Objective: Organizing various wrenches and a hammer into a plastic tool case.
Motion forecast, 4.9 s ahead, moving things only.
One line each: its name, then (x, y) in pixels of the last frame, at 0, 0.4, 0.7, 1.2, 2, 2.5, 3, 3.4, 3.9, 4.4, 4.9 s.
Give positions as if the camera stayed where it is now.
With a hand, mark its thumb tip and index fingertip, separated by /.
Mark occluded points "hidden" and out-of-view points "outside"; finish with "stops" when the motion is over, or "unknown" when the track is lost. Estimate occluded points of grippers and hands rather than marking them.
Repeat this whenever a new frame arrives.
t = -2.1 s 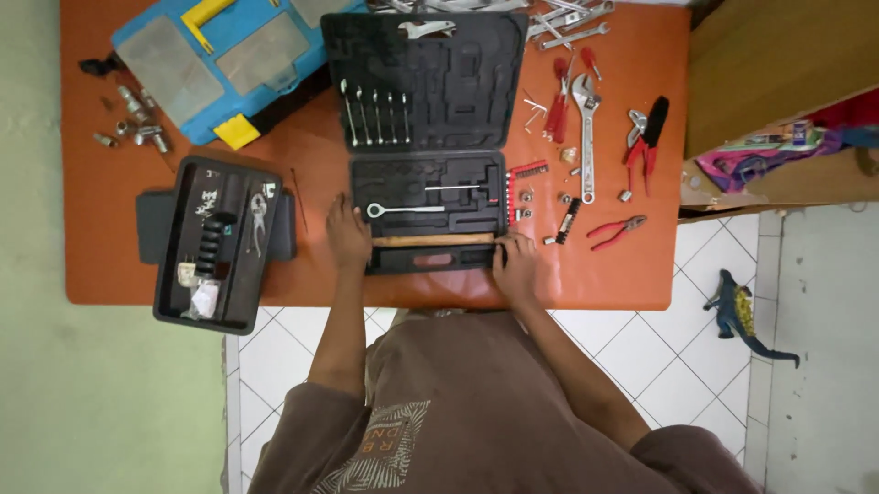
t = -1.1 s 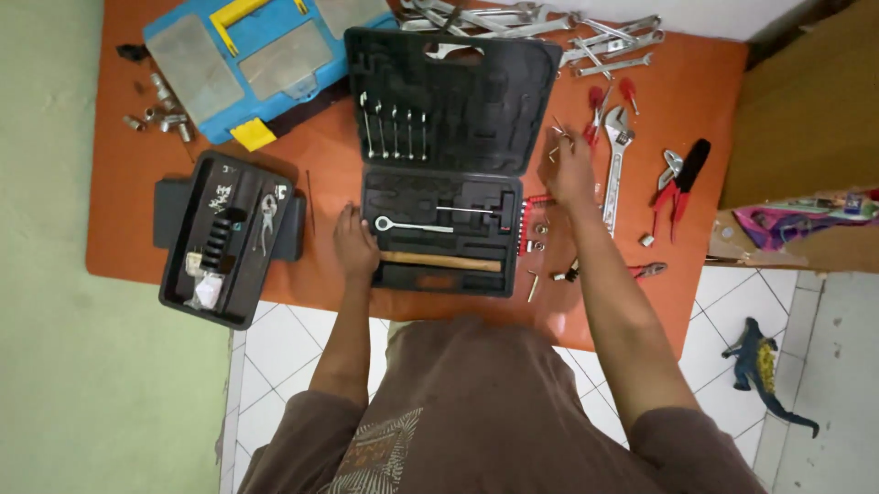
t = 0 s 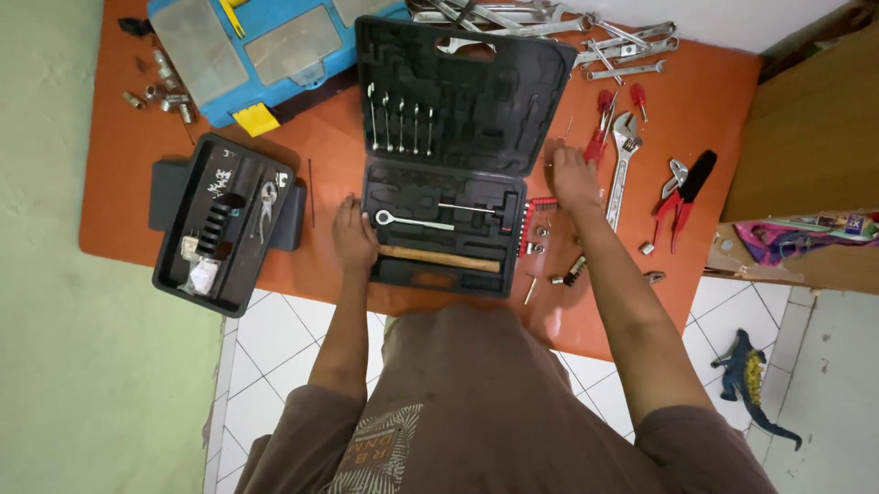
bunch of hex keys: (579, 189) (584, 208) (535, 263) (467, 279) (404, 289) (380, 254) (396, 217) (391, 196) (377, 193) (362, 196) (380, 208)
small silver hex key: (569, 123) (569, 123) (569, 123) (569, 123) (569, 123) (569, 123) (569, 123) (566, 128) (563, 134) (505, 173) (425, 228)
left hand: (365, 213)/(360, 200) (377, 222)/(351, 196) (457, 253)/(444, 223) (445, 280)/(449, 273) (352, 264)/(361, 253) (400, 238)/(412, 250) (407, 214)/(412, 217) (399, 187)/(403, 190) (386, 183)/(391, 185) (374, 187)/(377, 192) (400, 200)/(400, 208)
right hand: (560, 166)/(560, 161) (581, 210)/(587, 201) (538, 254)/(538, 250) (475, 269)/(468, 250) (425, 274)/(420, 252) (385, 275)/(383, 263) (547, 162)/(550, 155) (553, 146)/(566, 130) (560, 138)/(565, 136) (566, 163)/(572, 162) (438, 222)/(438, 218)

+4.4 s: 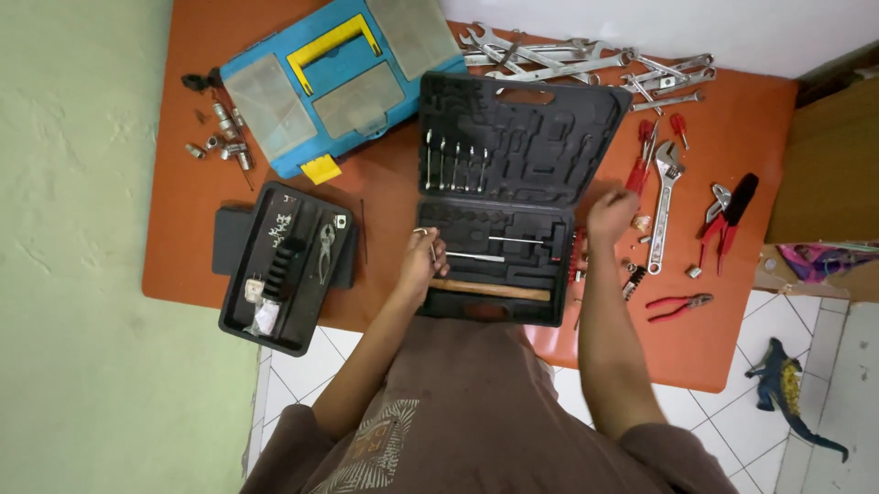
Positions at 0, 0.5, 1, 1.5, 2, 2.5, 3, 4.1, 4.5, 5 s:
black plastic tool case: (500, 202) (500, 202) (500, 202) (496, 194) (495, 244) (494, 251) (493, 244) (496, 225) (485, 248) (481, 251)
bunch of hex keys: (427, 242) (446, 254) (412, 252) (402, 237) (372, 234) (383, 242) (391, 250) (396, 287) (387, 316) (388, 319)
small silver hex key: (558, 210) (492, 272) hidden hidden hidden hidden hidden hidden hidden hidden
left hand: (435, 230)/(436, 234) (461, 243)/(461, 250) (429, 244)/(437, 246) (418, 226)/(410, 243) (389, 222)/(388, 238) (393, 225)/(396, 244) (407, 239)/(405, 257) (410, 287)/(402, 288) (401, 316)/(391, 319) (399, 317)/(392, 320)
right hand: (613, 194)/(618, 194) (504, 264)/(504, 261) (553, 207)/(552, 206) (520, 103)/(530, 79) (515, 230)/(528, 216) (514, 243)/(524, 236) (511, 212)/(529, 201) (518, 144)/(538, 114) (499, 165)/(515, 130) (515, 217)/(525, 187)

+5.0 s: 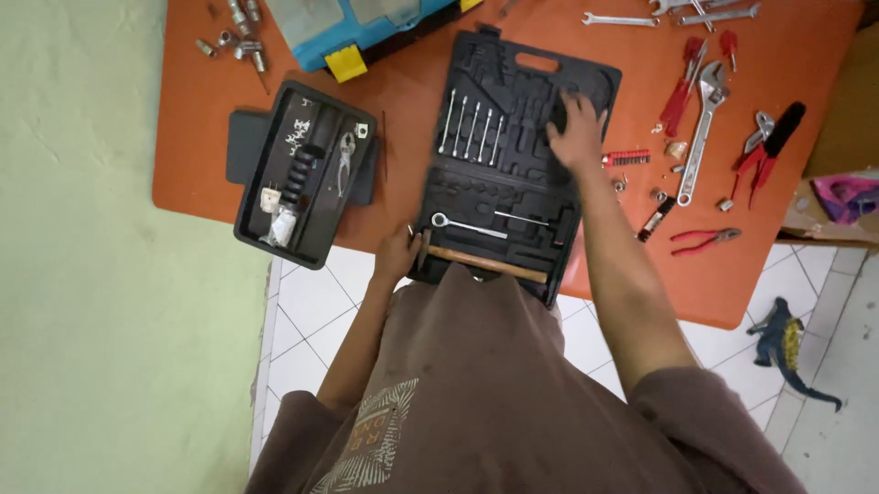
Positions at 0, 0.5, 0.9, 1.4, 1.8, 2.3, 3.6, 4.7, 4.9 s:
black plastic tool case: (505, 173) (513, 170) (519, 161) stops
bunch of hex keys: (409, 231) (416, 232) (420, 232) (419, 227) (400, 182) (409, 171) stops
red and black crimping tool: (766, 151) (766, 151) (766, 151) (766, 151) (766, 151) (766, 151) (773, 143) (562, 191) (556, 198)
left hand: (419, 235)/(411, 239) (430, 229)/(423, 231) (433, 225)/(428, 234) (430, 218)/(425, 233) (410, 179)/(406, 178) (422, 177)/(407, 157) (563, 153)/(565, 145) (569, 152)/(580, 169) (556, 161)/(571, 174)
right hand: (548, 129)/(562, 97) (559, 266)/(569, 237) (576, 254)/(579, 229) (618, 228)/(626, 221) (603, 200)/(618, 194) (694, 210)/(702, 209) (735, 152)/(783, 155) (732, 167)/(772, 161) (735, 171)/(765, 167)

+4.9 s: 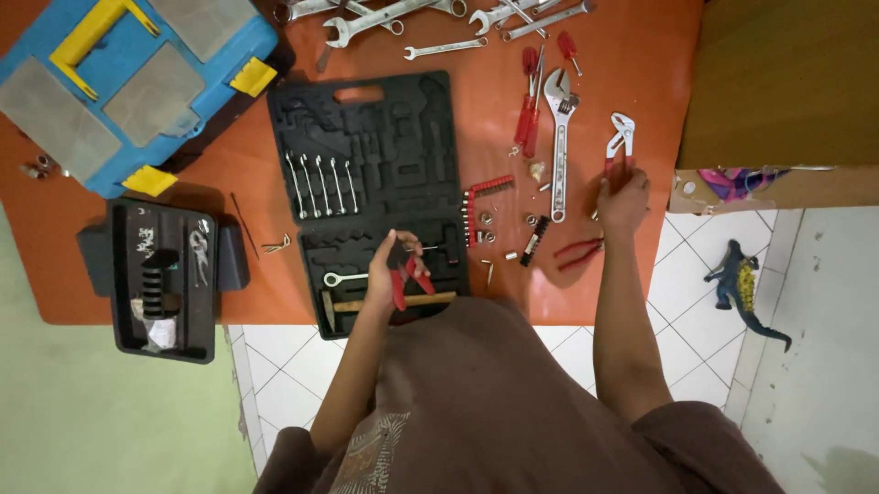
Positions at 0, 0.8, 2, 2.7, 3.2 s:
red and black crimping tool: (402, 268) (327, 297) (261, 326) (274, 293) (271, 298)
red-handled water pump pliers: (619, 152) (508, 223) (326, 278) (438, 152) (433, 121)
left hand: (393, 231)/(414, 238) (339, 263)/(349, 272) (311, 299)/(291, 302) (313, 270)/(309, 283) (306, 274)/(304, 286)
right hand: (603, 181)/(632, 171) (483, 264)/(496, 263) (323, 320)/(334, 311) (416, 189)/(442, 162) (420, 157)/(445, 126)

